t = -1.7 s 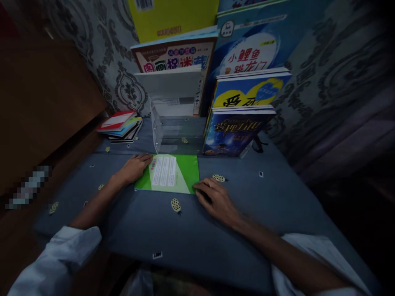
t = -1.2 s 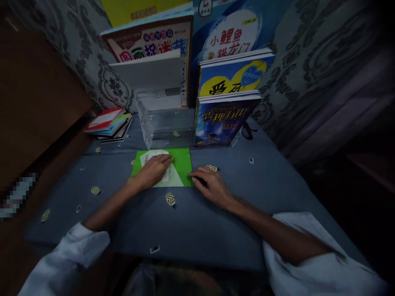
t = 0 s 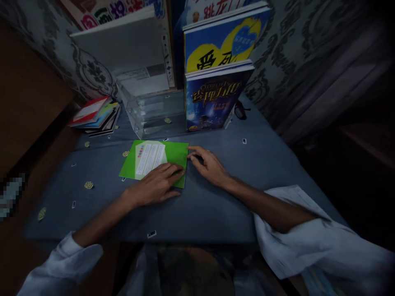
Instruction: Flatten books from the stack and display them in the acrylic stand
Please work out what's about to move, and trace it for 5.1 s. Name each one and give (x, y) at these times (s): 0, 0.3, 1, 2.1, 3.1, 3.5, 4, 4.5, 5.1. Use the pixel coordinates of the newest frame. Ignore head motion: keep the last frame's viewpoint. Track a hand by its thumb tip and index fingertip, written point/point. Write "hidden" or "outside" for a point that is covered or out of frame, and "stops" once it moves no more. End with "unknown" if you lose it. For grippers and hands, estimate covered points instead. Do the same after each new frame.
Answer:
left hand: (181, 190)/(187, 177) (180, 182)/(187, 169) (182, 172)/(184, 166) (158, 149)/(162, 142) (153, 176)/(159, 171) (139, 157)/(144, 154) (128, 165)/(133, 160) (127, 181)/(131, 176) (123, 181)/(134, 173)
right hand: (191, 157)/(184, 150) (191, 157)/(183, 151) (191, 157)/(183, 151) (181, 173)/(178, 164) stops

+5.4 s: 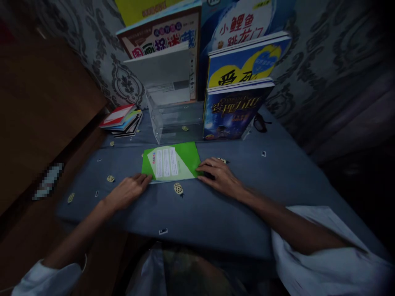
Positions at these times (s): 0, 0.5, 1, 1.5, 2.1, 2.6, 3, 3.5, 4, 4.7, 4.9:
green picture book: (171, 162) (161, 177) (162, 170) (162, 173) (159, 170) (160, 174) (161, 173) stops
left hand: (138, 186)/(152, 178) (169, 211)/(182, 201) (176, 199)/(187, 192) (175, 154)/(179, 148) (174, 205)/(181, 191) (154, 179)/(157, 171) (152, 169)/(153, 162) (153, 166)/(154, 158) (153, 167)/(155, 159) (153, 166)/(157, 159) (162, 162)/(166, 155)
right hand: (198, 175)/(194, 172) (198, 174)/(194, 173) (198, 175)/(193, 175) (198, 174)/(193, 174) (197, 175)/(192, 176) (179, 183)/(179, 185) (174, 173)/(174, 161) (174, 159)/(175, 149) (179, 154)/(180, 146) (183, 158)/(183, 148) (185, 163)/(179, 155)

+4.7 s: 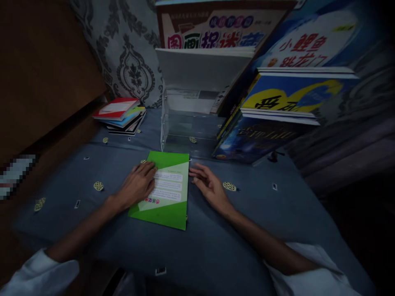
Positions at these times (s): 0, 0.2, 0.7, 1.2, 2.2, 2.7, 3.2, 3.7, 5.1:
green picture book: (163, 187) (163, 187) (163, 187) (163, 185) (162, 185) (165, 196) (157, 200) (159, 199) (174, 205)
left hand: (154, 179)/(158, 170) (164, 176)/(169, 167) (180, 167)/(187, 159) (179, 202)/(186, 190) (174, 218)/(180, 211) (173, 227)/(177, 229) (164, 227)/(171, 224) (180, 207)/(172, 209) (160, 167)/(172, 180)
right hand: (192, 178)/(191, 164) (193, 183)/(186, 172) (190, 186)/(180, 180) (191, 186)/(180, 180) (190, 208)/(174, 203) (184, 211)/(175, 205) (189, 207)/(177, 201) (188, 216)/(177, 204) (211, 217)/(200, 219)

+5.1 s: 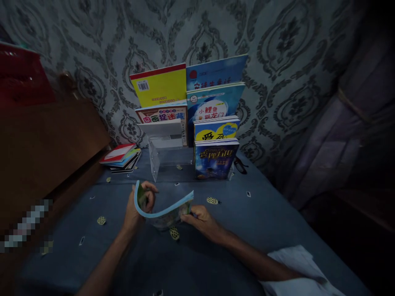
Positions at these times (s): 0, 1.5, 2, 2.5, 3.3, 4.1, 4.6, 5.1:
green picture book: (159, 214) (158, 108) (163, 112) (166, 125) (162, 124) (166, 125) stops
right hand: (180, 214)/(181, 225) (178, 116)/(176, 117) (181, 116)/(178, 115) (183, 118)/(182, 117) (185, 118)/(182, 111) (185, 122)/(182, 121) (185, 120)/(183, 117) (195, 111)/(189, 114)

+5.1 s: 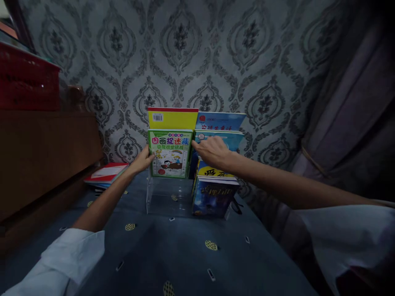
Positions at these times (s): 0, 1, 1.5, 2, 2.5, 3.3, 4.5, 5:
red picture book: (106, 173) (106, 173) (106, 173) (106, 173) (110, 170) (110, 171) (108, 188) (114, 242)
left hand: (156, 156)/(158, 144) (154, 156)/(156, 149) (155, 159)/(156, 147) (154, 161)/(153, 150) (115, 180)/(112, 176) (112, 180)/(109, 181) (110, 207)/(109, 208) (120, 284)/(120, 283)
right hand: (202, 148)/(195, 148) (198, 154)/(194, 153) (189, 189)/(181, 186) (167, 230)/(157, 229) (158, 244)/(151, 244) stops

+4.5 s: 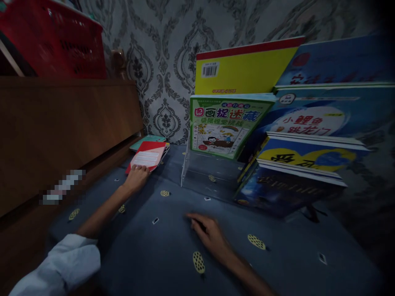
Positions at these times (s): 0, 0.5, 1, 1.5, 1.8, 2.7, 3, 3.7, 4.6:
red picture book: (147, 157) (151, 203) (156, 225) (173, 238) (195, 247) stops
left hand: (148, 173)/(148, 174) (156, 236)/(156, 235) (148, 213)/(150, 202) (161, 223)/(163, 211) (179, 230)/(180, 219) (183, 212)/(186, 204) (183, 213)/(187, 204) (182, 213)/(186, 203) (199, 217)/(207, 209)
right hand: (192, 220)/(182, 217) (191, 221)/(183, 217) (190, 224)/(180, 221) (198, 236)/(190, 234) (220, 237)/(210, 232) (203, 220)/(198, 206) (211, 222)/(205, 207) (216, 221)/(208, 209) (222, 220)/(211, 211)

